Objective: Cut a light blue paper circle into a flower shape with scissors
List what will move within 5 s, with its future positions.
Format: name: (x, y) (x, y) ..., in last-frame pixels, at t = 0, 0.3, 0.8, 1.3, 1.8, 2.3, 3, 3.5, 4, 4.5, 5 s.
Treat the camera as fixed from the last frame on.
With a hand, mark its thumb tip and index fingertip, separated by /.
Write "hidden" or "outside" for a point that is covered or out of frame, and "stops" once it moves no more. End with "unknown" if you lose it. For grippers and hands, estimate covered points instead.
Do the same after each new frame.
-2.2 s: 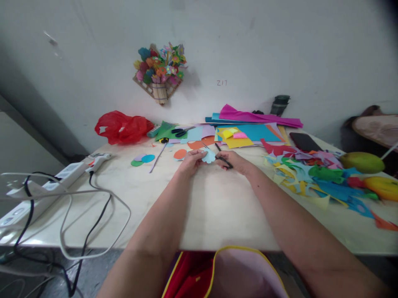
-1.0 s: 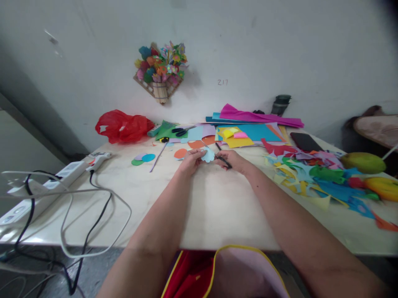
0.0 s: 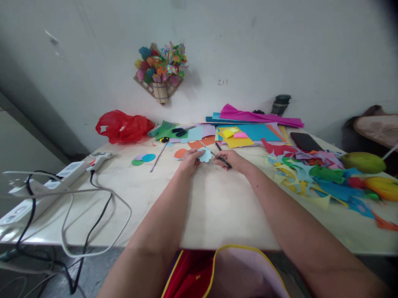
light blue paper flower: (205, 155) (205, 155) (205, 154) (205, 153) (211, 158) (210, 152) (203, 145) stops
black-handled scissors: (218, 157) (219, 157) (221, 154) (222, 152) (223, 149) (223, 147) (222, 154) stops
left hand: (205, 151)/(203, 153) (206, 151)/(203, 153) (205, 150)/(204, 152) (205, 150)/(205, 150) (212, 154)/(211, 158) (213, 158)/(213, 155) (206, 150)/(206, 148) (205, 150)/(205, 148) (205, 152)/(205, 150) stops
right hand: (213, 164)/(215, 162) (213, 164)/(215, 162) (215, 160)/(218, 160) (215, 160)/(217, 155) (217, 157)/(219, 149) (216, 153)/(219, 146) (215, 157)/(219, 158) (217, 160)/(221, 162) stops

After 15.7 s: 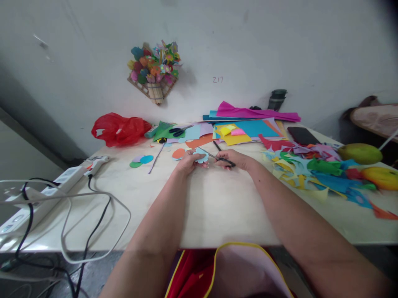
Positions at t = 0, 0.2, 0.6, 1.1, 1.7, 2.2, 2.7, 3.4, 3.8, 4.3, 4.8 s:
light blue paper flower: (201, 155) (201, 155) (201, 155) (201, 155) (201, 155) (201, 155) (201, 153) (206, 151) (209, 152) (211, 157) (208, 156)
black-handled scissors: (219, 157) (219, 157) (219, 157) (218, 157) (219, 157) (219, 157) (220, 154) (221, 149) stops
right hand: (214, 165)/(215, 163) (214, 165)/(216, 163) (214, 163)/(215, 163) (214, 164)/(215, 164) (214, 164)/(215, 164) (214, 165)/(215, 163) (215, 159)/(218, 160) (213, 155)/(215, 149) (213, 152)/(217, 146) stops

